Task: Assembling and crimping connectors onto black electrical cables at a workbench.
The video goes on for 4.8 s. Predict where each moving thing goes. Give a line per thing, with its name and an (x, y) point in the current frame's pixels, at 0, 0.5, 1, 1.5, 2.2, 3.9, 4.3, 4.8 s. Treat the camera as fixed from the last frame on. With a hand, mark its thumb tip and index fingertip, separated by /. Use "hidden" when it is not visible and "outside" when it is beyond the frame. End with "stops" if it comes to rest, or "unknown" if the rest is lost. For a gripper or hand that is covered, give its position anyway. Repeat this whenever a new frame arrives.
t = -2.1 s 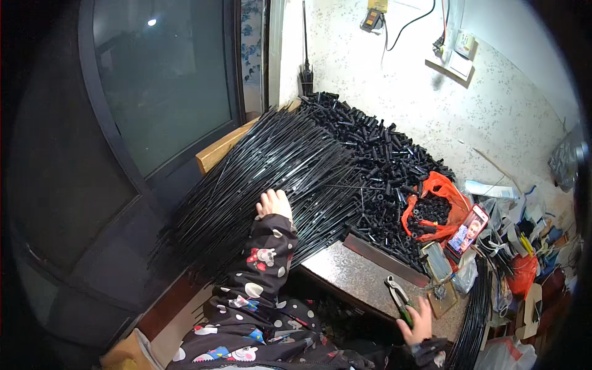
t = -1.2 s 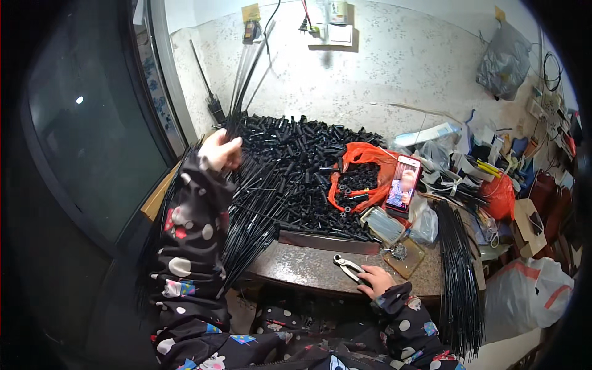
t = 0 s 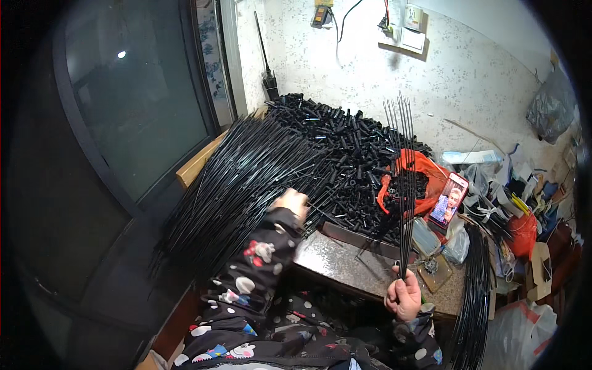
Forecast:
bundle of thin black rods: (406, 208) (399, 202) (407, 207) (409, 211) (385, 280) (363, 277) (363, 276) (371, 268)
single thin black rod: (301, 196) (284, 156) (283, 196) (317, 185) hidden hidden hidden hidden
left hand: (306, 208)/(306, 200) (291, 161)/(285, 153) (285, 208)/(280, 203) (316, 184)/(320, 183) (378, 311)/(388, 309) (360, 306)/(376, 303) (358, 305)/(373, 303) (368, 302)/(386, 289)
right hand: (400, 281)/(396, 268) (397, 281)/(392, 269) (400, 280)/(396, 266) (395, 274)/(392, 261) (407, 248)/(377, 255) (387, 249)/(391, 247) (367, 255)/(375, 259) (399, 282)/(381, 270)

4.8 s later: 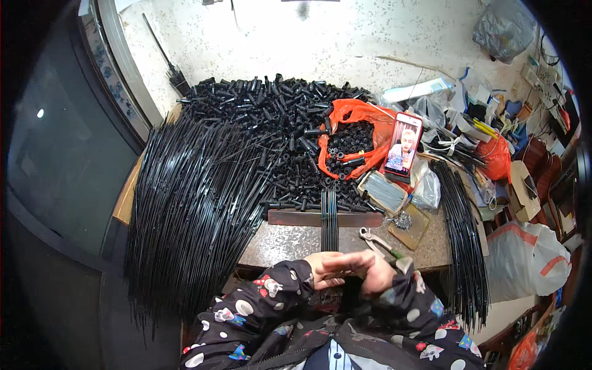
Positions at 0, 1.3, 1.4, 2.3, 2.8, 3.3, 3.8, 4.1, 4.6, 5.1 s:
bundle of thin black rods: (330, 252) (342, 236) (342, 236) (331, 253) (330, 255) (331, 255) (326, 282) (321, 279) stops
thin silver wire: hidden (383, 189) (374, 203) (365, 261) (362, 270) (333, 276) (318, 361) (319, 349) (316, 363) (320, 360)
thin silver wire: hidden hidden hidden hidden hidden hidden hidden (383, 195) (333, 235) (338, 213)
left hand: (343, 283)/(358, 264) (349, 270)/(362, 258) (346, 266)/(358, 256) (349, 268)/(357, 260) (359, 278)/(369, 263) (355, 281)/(359, 260) (327, 286)/(336, 249) (319, 298)/(328, 261) (325, 300)/(326, 262) (326, 303)/(329, 261)
right hand: (364, 267)/(338, 257) (382, 196)/(384, 193) (377, 208)/(377, 203) (380, 274)/(373, 259) (384, 275)/(367, 266) (357, 280)/(341, 266) (343, 332)/(331, 326) (384, 197)/(385, 192) (344, 220)/(341, 221) (350, 220)/(343, 214)

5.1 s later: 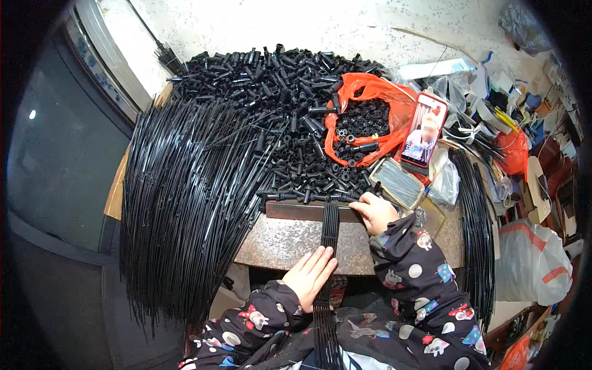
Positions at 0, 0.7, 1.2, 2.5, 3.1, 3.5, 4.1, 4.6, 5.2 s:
thin silver wire: (347, 204) (346, 205) (340, 202) (339, 203) (328, 198) (332, 199) (339, 202) (337, 202) (337, 197)
right hand: (361, 213)/(353, 207) (361, 212)/(352, 205) (354, 208)/(347, 203) (352, 205)/(345, 202) (329, 197)/(328, 191) (331, 199)/(335, 195) (352, 206)/(347, 202) (347, 206)/(344, 200) (343, 197)/(340, 188)

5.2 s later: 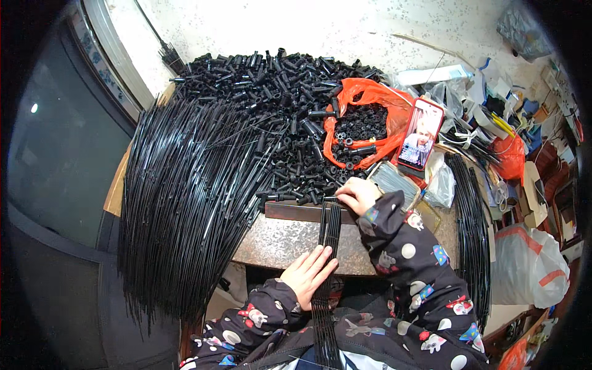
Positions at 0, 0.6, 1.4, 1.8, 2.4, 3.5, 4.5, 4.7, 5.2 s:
thin silver wire: (316, 364) (313, 363) (310, 361) (310, 362) (317, 360) (316, 361) (327, 349) (318, 356) (323, 357)
thin silver wire: (334, 199) (330, 201) (331, 200) (331, 201) (342, 201) (344, 207) (339, 213) (336, 211) (342, 211)
right hand: (339, 199)/(336, 190) (333, 202)/(338, 198) (335, 198)/(336, 196) (336, 200)/(335, 200) (349, 199)/(352, 195) (359, 213)/(353, 209) (397, 193)/(396, 189) (365, 215)/(355, 208) (368, 216)/(359, 209)

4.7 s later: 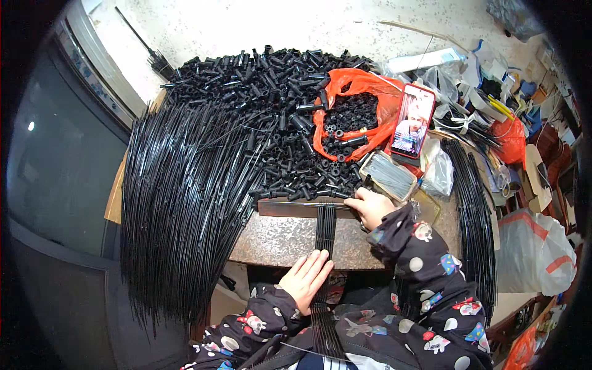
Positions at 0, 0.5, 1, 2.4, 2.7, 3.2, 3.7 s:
right hand: (362, 207)/(351, 200) (365, 208)/(355, 201) (358, 205)/(348, 199) (349, 201)/(344, 199) (352, 204)/(345, 201) (353, 202)/(344, 199) (346, 201)/(340, 198)

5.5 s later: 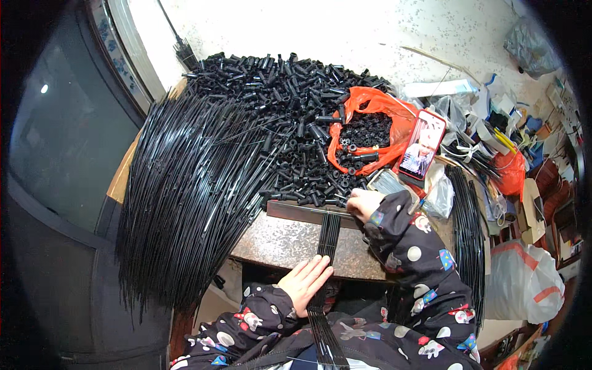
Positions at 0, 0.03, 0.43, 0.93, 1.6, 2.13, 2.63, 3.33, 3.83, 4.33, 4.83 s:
bundle of thin black rods: (320, 281) (320, 281) (320, 282) (321, 282) (321, 282) (322, 281) (324, 289) (302, 267) (375, 283) (347, 267) (353, 264)
thin silver wire: (318, 364) (318, 364) (321, 364) (321, 364) (324, 364) (339, 356) hidden hidden hidden hidden hidden
thin silver wire: (335, 213) (334, 213) (334, 213) (334, 213) (337, 212) (330, 213) (329, 212) hidden hidden (343, 261) (357, 259)
left hand: (320, 309)/(330, 268) (320, 309)/(330, 268) (319, 309)/(331, 268) (318, 309)/(331, 268) (320, 308)/(331, 267) (324, 311)/(332, 268) (325, 310)/(335, 271) (278, 251)/(298, 259) (346, 321)/(347, 276) (342, 216)/(347, 193) (321, 144)/(320, 139)
right hand: (356, 213)/(351, 210) (355, 212)/(350, 209) (349, 211)/(345, 207) (348, 212)/(345, 208) (361, 213)/(356, 208) (344, 208)/(342, 191) (345, 329)/(326, 322) (339, 273)/(317, 269) (370, 277)/(356, 270) (344, 264)/(337, 261) (346, 260)/(339, 259)

